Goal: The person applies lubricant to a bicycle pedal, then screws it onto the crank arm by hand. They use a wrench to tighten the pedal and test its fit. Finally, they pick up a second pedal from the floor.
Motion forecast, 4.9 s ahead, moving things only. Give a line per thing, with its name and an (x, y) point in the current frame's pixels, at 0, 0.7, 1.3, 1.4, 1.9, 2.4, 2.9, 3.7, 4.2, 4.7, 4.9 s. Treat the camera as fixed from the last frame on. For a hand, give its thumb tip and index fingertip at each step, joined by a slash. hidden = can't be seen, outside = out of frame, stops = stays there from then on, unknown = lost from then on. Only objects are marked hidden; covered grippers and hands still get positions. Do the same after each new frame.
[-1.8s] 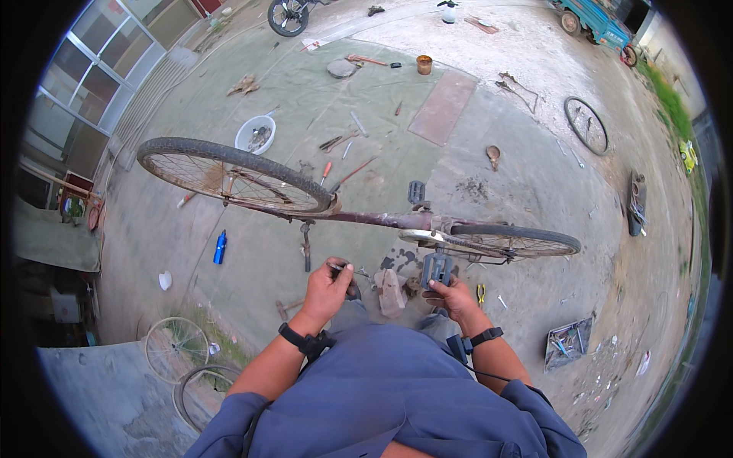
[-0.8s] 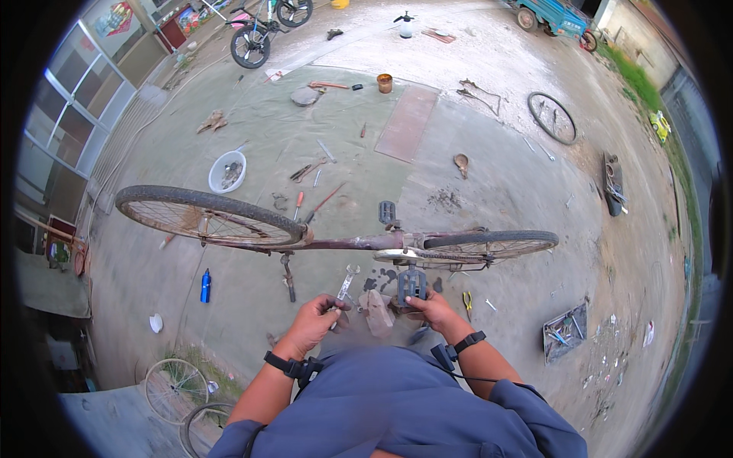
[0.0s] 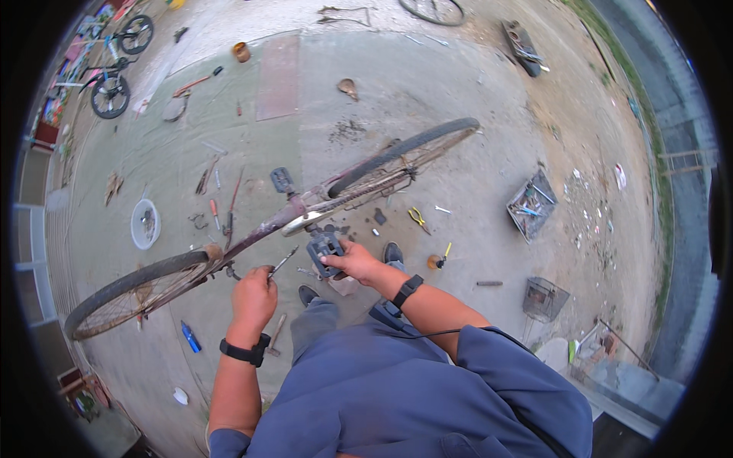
open-ended steel wrench: (278, 266) (290, 249) hidden hidden hidden (297, 248) (312, 243) (337, 235) (336, 238) (297, 274) (291, 262)
left hand: (270, 280)/(270, 271) (280, 260)/(278, 254) (287, 246)/(288, 245) (292, 244)/(293, 244) (286, 246)/(287, 245) (290, 257)/(288, 252) (325, 243)/(332, 240) (341, 236)/(343, 224) (342, 241)/(345, 238) (301, 282)/(300, 275) (286, 275)/(284, 264)

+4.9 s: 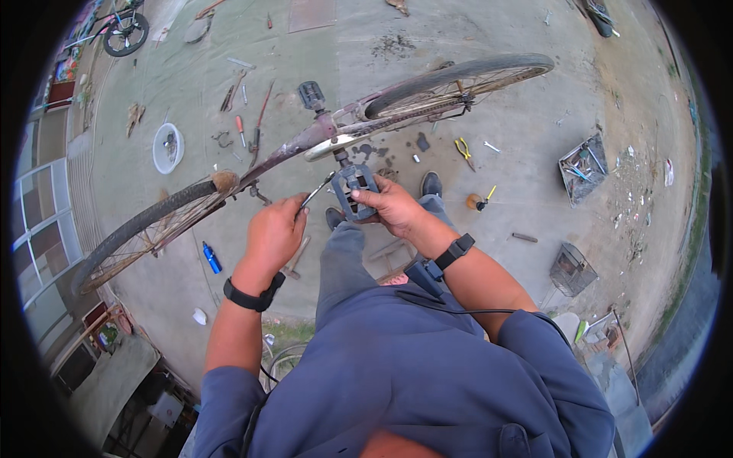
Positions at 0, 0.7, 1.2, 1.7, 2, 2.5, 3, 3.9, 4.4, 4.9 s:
open-ended steel wrench: (312, 196) (324, 172) (323, 179) (323, 184) (306, 189) (307, 183) (312, 176) (308, 220) (422, 238) (558, 171)
dark gray bicycle pedal: (356, 191) (356, 191) (351, 195) (352, 195) (351, 195) (350, 190) (352, 192) (347, 189) (335, 189) hidden
left hand: (304, 212)/(304, 198) (308, 181)/(302, 179) (353, 178)/(359, 173) (334, 191)/(338, 187) (312, 204)/(314, 198) (291, 200)/(295, 187) (292, 187)/(293, 182) (307, 229)/(306, 225) (417, 245)/(416, 238) (554, 176)/(552, 171)
right hand: (353, 192)/(349, 184) (350, 193)/(350, 182) (351, 196)/(345, 188) (351, 196)/(345, 188) (347, 198)/(346, 184) (346, 206)/(350, 188) (348, 203)/(350, 186) (373, 206)/(372, 189) (518, 239)/(507, 236) (559, 270)/(549, 267)

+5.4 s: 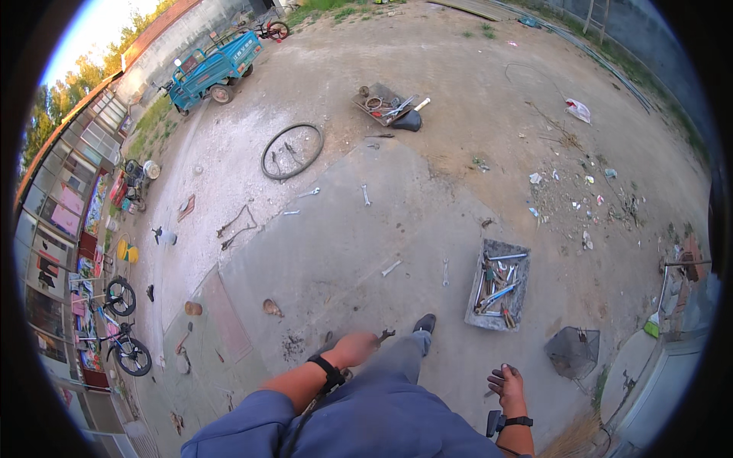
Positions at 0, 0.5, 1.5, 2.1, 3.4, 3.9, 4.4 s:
open-ended steel wrench: (379, 338) (394, 239) (416, 117) (413, 89) (432, 93) (482, 110) hidden
left hand: (375, 348)/(374, 345) (395, 251)/(392, 253) (420, 121)/(417, 127) (417, 89)/(417, 96) (435, 90)/(439, 91) (484, 107)/(486, 104) (496, 112)/(500, 113)
right hand: (505, 366)/(504, 365) (542, 278)/(538, 286) (532, 113)/(532, 122) (516, 82)/(518, 91) (422, 58)/(421, 61) (402, 97)/(397, 98) (397, 109)/(393, 107)

